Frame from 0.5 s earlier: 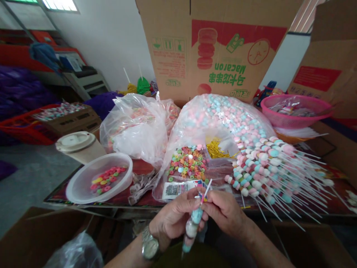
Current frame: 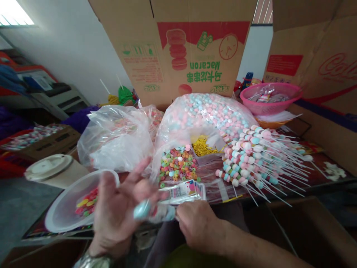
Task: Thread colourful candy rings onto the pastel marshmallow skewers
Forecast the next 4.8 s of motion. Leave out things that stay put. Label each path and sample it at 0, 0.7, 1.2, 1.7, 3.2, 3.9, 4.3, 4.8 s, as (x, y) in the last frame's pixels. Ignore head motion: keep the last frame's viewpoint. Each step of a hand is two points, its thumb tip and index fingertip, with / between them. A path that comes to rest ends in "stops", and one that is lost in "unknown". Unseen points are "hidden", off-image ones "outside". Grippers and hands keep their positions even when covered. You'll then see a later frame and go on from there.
wrapped marshmallow skewer: (156, 212) (183, 185) (253, 195) hidden hidden hidden hidden hidden
pastel marshmallow skewer: hidden hidden hidden hidden hidden (231, 175) (226, 192) (194, 186)
clear printed candy wrapper: (183, 193) (183, 193) (183, 193) (183, 193) (207, 190) (191, 182) (190, 188) (185, 173)
left hand: (110, 174)/(155, 169) (182, 199)/(185, 196) (212, 221)/(213, 202) (183, 185)/(184, 188) (205, 194)/(202, 200) (184, 189)/(189, 191) (192, 185)/(191, 187) (189, 162)/(193, 159)
right hand: (178, 210)/(180, 219) (179, 201)/(186, 221) (235, 196)/(233, 196) unknown

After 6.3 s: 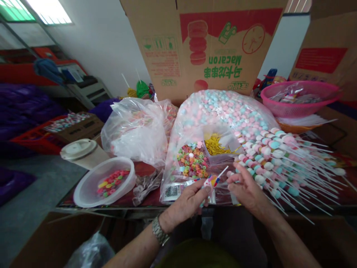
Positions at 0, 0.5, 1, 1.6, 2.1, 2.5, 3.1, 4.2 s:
pastel marshmallow skewer: (205, 191) (198, 206) (201, 217) (182, 195) (198, 199) (204, 211) (202, 209) (202, 217)
clear printed candy wrapper: (205, 191) (197, 208) (201, 219) (181, 196) (197, 205) (203, 217) (202, 211) (201, 220)
gold twist tie: hidden hidden hidden (215, 141) (211, 188) (221, 192) (220, 189) (210, 198)
left hand: (212, 189)/(215, 193) (213, 193)/(212, 203) (206, 214)/(206, 213) (190, 177)/(191, 182) (203, 179)/(210, 184) (212, 190)/(215, 193) (213, 190)/(213, 194) (211, 195)/(210, 191)
right hand: (225, 184)/(222, 177) (218, 182)/(214, 186) unknown

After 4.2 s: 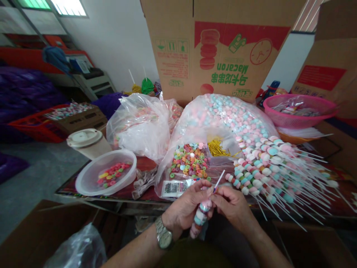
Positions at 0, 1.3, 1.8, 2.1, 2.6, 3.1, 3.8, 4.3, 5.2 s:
pastel marshmallow skewer: (202, 213) (200, 194) (245, 201) hidden hidden hidden hidden hidden hidden
clear printed candy wrapper: (201, 216) (200, 194) (246, 200) hidden hidden hidden hidden hidden hidden
clear printed candy wrapper: hidden (190, 188) (190, 188) (190, 188) (194, 186) (194, 182) (226, 178) (220, 172) (216, 176)
left hand: (213, 192)/(211, 190) (199, 199)/(207, 220) (229, 225)/(225, 227) (194, 186)/(192, 179) (192, 182)/(192, 185) (192, 183)/(195, 184) (221, 188)/(216, 182) (207, 179)/(209, 183) (205, 179)/(204, 184)
right hand: (212, 197)/(213, 207) (206, 200)/(205, 212) (241, 210)/(239, 204) unknown

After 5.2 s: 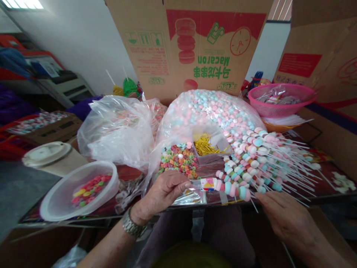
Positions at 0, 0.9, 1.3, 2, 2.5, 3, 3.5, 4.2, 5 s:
pastel marshmallow skewer: (231, 190) (208, 190) (199, 187) (193, 185) (196, 188) (192, 182) (185, 174) (193, 196) (176, 222)
clear printed candy wrapper: (194, 185) (191, 178) (191, 163) (182, 172) (187, 181) (192, 180) (185, 173) (190, 200) (166, 220)
left hand: (190, 184)/(191, 190) (181, 164)/(175, 147) (196, 166)/(204, 173) (185, 159)/(190, 167) (183, 159)/(188, 160) (183, 164)/(198, 171) (205, 178)/(213, 193) (202, 197)/(204, 196) (196, 209)/(192, 211)
right hand: (267, 204)/(255, 198) (227, 207)/(223, 215) (206, 203)/(207, 216) (210, 205)/(203, 205) (213, 204)/(208, 208) (207, 201)/(200, 206) (202, 200)/(195, 201) (217, 190)/(215, 194) (198, 209)/(193, 204)

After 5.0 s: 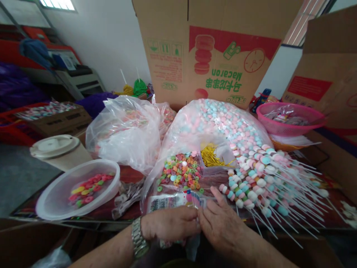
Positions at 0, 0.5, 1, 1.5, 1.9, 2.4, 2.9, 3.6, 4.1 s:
pastel marshmallow skewer: (178, 237) (180, 202) (177, 207) (181, 215) (182, 211) (186, 209) (185, 206) (183, 212) (186, 218)
clear printed candy wrapper: (177, 238) (180, 203) (177, 209) (180, 218) (181, 213) (186, 212) (184, 209) (182, 215) (185, 221)
gold twist tie: hidden hidden hidden hidden (217, 148) (207, 180) (215, 190) (207, 187) (197, 199)
left hand: (202, 225)/(198, 227) (189, 196)/(191, 201) (188, 194)/(185, 196) (192, 197)/(191, 202) (192, 194)/(191, 198) (194, 190)/(193, 191) (194, 191)/(192, 191) (193, 196)/(192, 196) (195, 201)/(196, 211)
right hand: (202, 225)/(196, 218) (218, 161)/(217, 167) (220, 153)/(220, 157) (211, 162)/(212, 159) (219, 153)/(218, 159) (212, 183)/(208, 185) (217, 192)/(215, 194) (207, 194)/(207, 201) (200, 203)/(203, 179)

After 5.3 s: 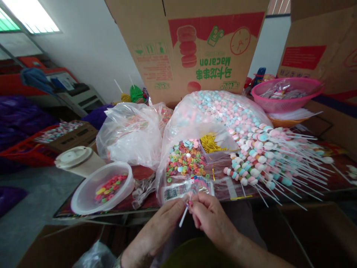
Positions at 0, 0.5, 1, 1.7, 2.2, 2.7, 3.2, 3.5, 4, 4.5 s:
pastel marshmallow skewer: (189, 199) (248, 201) hidden hidden hidden hidden hidden hidden hidden hidden
clear printed candy wrapper: (189, 197) (248, 200) hidden hidden hidden hidden hidden hidden hidden hidden
clear printed candy wrapper: (187, 187) (187, 187) (187, 187) (184, 179) (215, 178) (223, 194) (226, 193) (226, 193) (219, 180) (213, 170)
left hand: (190, 201)/(192, 212) (238, 230)/(233, 209) (189, 183)/(189, 183) (190, 182)/(195, 175) (215, 194)/(210, 177) (225, 198)/(225, 199) (220, 202)/(219, 206) (223, 202)/(221, 206) (212, 191)/(212, 197) (202, 181)/(205, 184)
right hand: (188, 201)/(195, 218) (245, 206)/(245, 196) unknown

